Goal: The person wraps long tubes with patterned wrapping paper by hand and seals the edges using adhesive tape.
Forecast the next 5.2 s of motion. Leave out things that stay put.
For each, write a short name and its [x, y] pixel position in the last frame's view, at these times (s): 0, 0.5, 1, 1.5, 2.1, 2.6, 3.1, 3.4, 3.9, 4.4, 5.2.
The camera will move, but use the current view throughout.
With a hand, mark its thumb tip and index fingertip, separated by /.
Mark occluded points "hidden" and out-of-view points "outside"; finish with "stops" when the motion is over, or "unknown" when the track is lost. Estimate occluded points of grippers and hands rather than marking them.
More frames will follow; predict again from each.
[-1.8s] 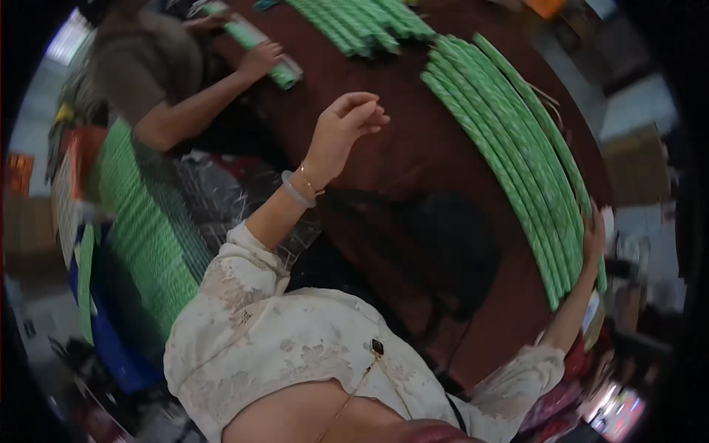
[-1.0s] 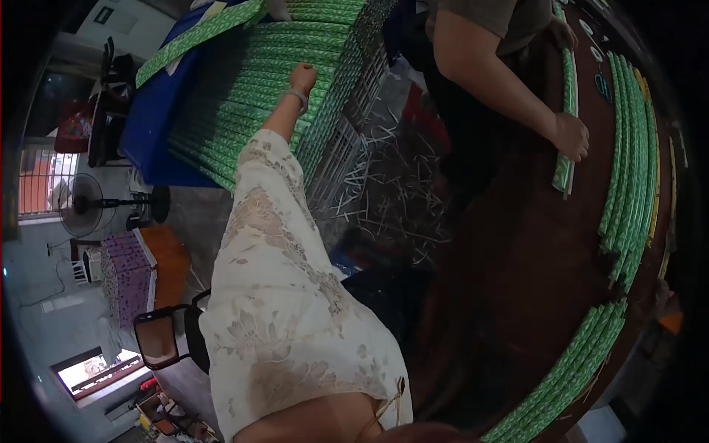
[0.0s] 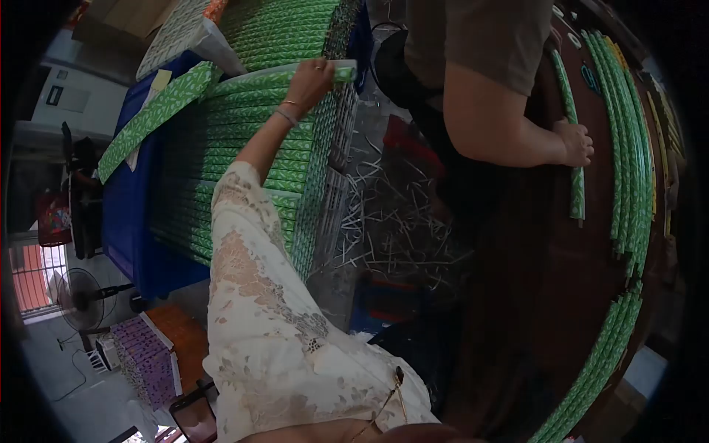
green patterned paper tube: [277, 78] [648, 140] [617, 418] [536, 421] [543, 387] [543, 403] [531, 414] [526, 403] [528, 410] [557, 391] [557, 391]
left hand: [325, 77]/[327, 66] outside outside outside outside [568, 383]/[574, 382] [569, 360]/[575, 362] [567, 359]/[575, 363] [571, 370]/[578, 376] outside [577, 416]/[579, 412]

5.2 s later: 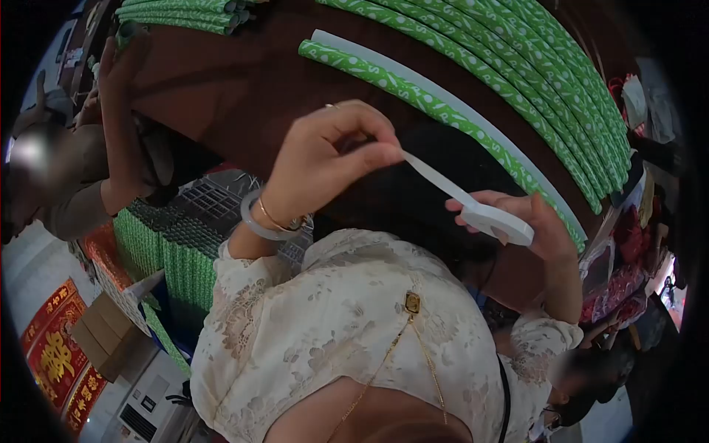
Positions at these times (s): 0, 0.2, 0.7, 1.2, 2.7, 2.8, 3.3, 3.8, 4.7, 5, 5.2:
green patterned paper tube: [460, 116] [460, 116] [414, 99] [410, 101] [437, 116] [434, 117] [435, 115] [444, 121] [436, 115] [443, 117] [447, 120]
white tape roll: [497, 224] [502, 128] [485, 129] [481, 126] [555, 169] [548, 172] [537, 165] [534, 164] [526, 159] stops
left hand: [393, 145]/[387, 138] [306, 40]/[297, 39] [312, 38]/[301, 40] [310, 38]/[299, 41] [315, 35]/[302, 38] [317, 35]/[303, 38] [315, 34]/[303, 38] [314, 34]/[303, 36] [315, 35]/[291, 31] [314, 38]/[292, 30] [378, 54]/[360, 45]
right hand: [543, 185]/[486, 228] [521, 121]/[509, 151] [471, 126]/[478, 127] [464, 121]/[475, 121] [544, 158]/[548, 166] [538, 162]/[546, 168] [528, 158]/[542, 168] [525, 159]/[541, 170] [519, 155]/[535, 167] stops

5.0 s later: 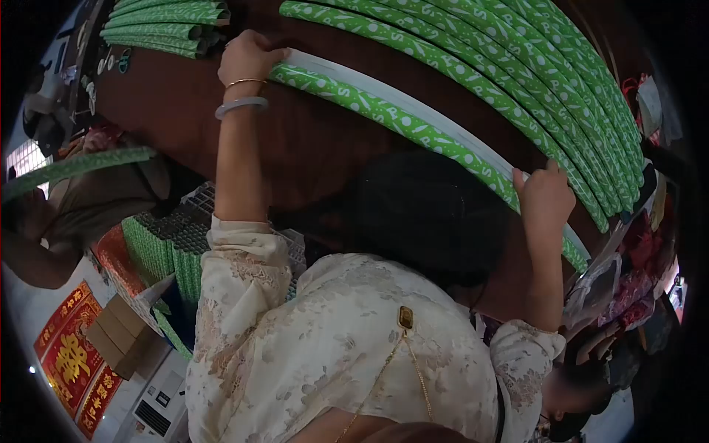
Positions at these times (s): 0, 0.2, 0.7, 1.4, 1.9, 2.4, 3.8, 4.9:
green patterned paper tube: [432, 133] [439, 136] [437, 134] [447, 145] [456, 148] [463, 152] [483, 170] [497, 180]
white tape roll: [525, 176] [525, 176] [524, 176] hidden hidden hidden hidden [588, 267]
left hand: [288, 53]/[264, 46] [355, 67]/[335, 59] [378, 87]/[360, 70] [381, 67]/[365, 56] [386, 90]/[373, 71] [464, 133]/[457, 116] [507, 162]/[498, 150] [492, 158]/[490, 142]
right hand: [520, 172]/[537, 185] [519, 171]/[536, 184] [519, 171]/[534, 183] [516, 173]/[532, 182] [518, 173]/[531, 182] [518, 173]/[530, 182] [527, 179]/[529, 180] [583, 261]/[586, 263]

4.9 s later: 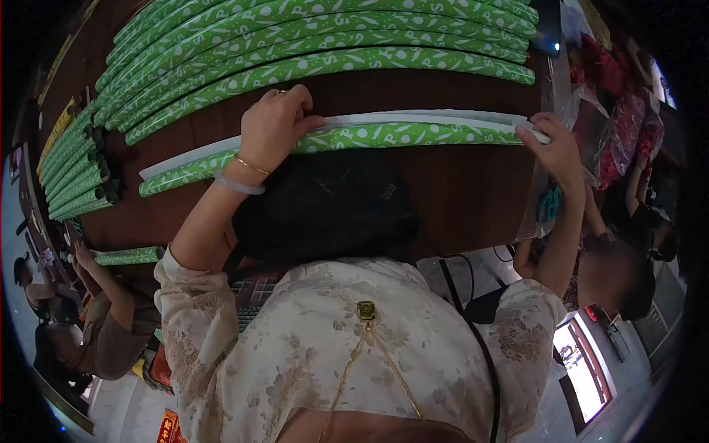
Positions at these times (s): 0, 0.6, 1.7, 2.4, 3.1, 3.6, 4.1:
green patterned paper tube: [338, 134] [356, 133] [359, 133] [385, 129] [386, 130] [471, 119] [391, 135]
white tape roll: [536, 133] [529, 122] [522, 117] hidden hidden hidden hidden
left hand: [320, 120]/[304, 110] [324, 115]/[346, 100] [336, 119]/[374, 116] [357, 121]/[384, 117] [498, 104]/[536, 120] unknown
right hand: [521, 130]/[532, 130] [516, 122]/[537, 124] [511, 118]/[534, 118] [504, 118]/[525, 112] [504, 111]/[518, 107] [512, 108]/[520, 104] [509, 111]/[516, 107]

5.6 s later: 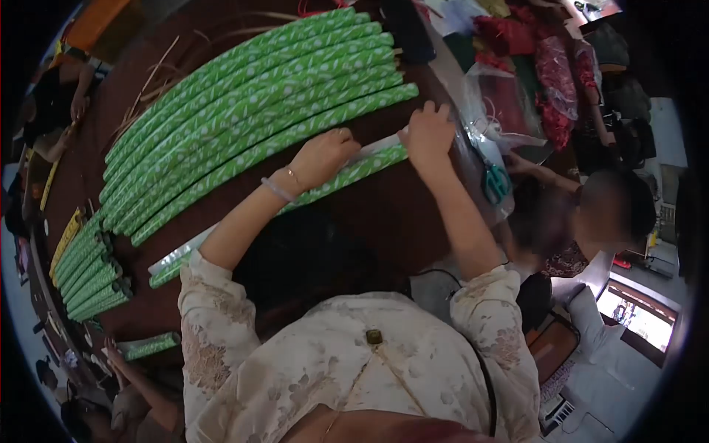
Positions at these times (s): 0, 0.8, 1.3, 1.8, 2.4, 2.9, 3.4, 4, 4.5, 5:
green patterned paper tube: [301, 197] [301, 195] [309, 194] [313, 193] [314, 190] [316, 191] [314, 189] [311, 188] [324, 180] [323, 180]
white tape roll: hidden [418, 126] [457, 123] [452, 119] [450, 119] [448, 119] [450, 118] [447, 121] hidden hidden
left hand: [347, 156]/[356, 149] [367, 151]/[384, 144] [369, 150]/[383, 144] [370, 153]/[382, 147] [376, 145]/[390, 139] [377, 148]/[391, 141] [378, 146]/[399, 137] [374, 148]/[402, 137] [362, 152]/[405, 136] [363, 151]/[404, 136]
right hand: [409, 131]/[419, 122] [405, 133]/[428, 119] [443, 126]/[467, 120] [442, 123]/[462, 115] [442, 123]/[460, 112] [440, 123]/[458, 114] [440, 124]/[459, 113] [436, 126]/[453, 116] [431, 112]/[450, 103] [431, 112]/[449, 104]

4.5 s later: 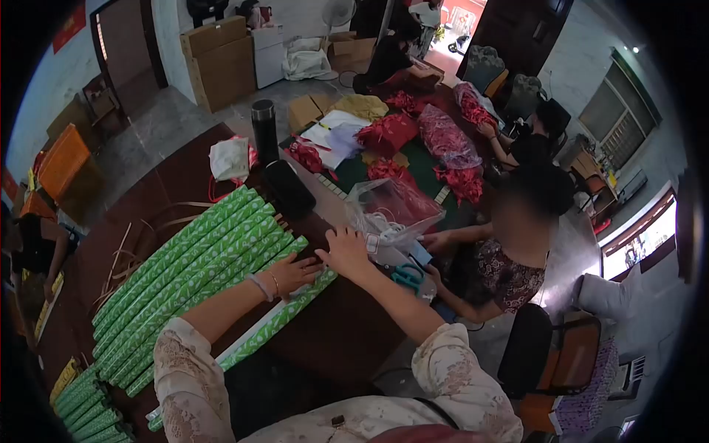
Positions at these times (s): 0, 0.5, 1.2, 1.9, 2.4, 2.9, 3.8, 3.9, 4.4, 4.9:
green patterned paper tube: [260, 332] [258, 333] [273, 329] [275, 323] stops
teal-handled scissors: [405, 276] [405, 276] [405, 276] [405, 276] [405, 276] [405, 276] [405, 276] [402, 275] [399, 278] [476, 155]
left hand: [283, 303]/[311, 279] [284, 302]/[309, 279] [331, 260]/[323, 251] [328, 259]/[320, 258] unknown
right hand: [320, 252]/[331, 237] [320, 252]/[332, 238] [329, 234]/[335, 216] [553, 75]/[568, 109] [578, 118]/[582, 118] [537, 10]/[523, 11] [418, 294]/[420, 282] [415, 287]/[416, 275] [402, 286]/[405, 271] [476, 156]/[474, 143]

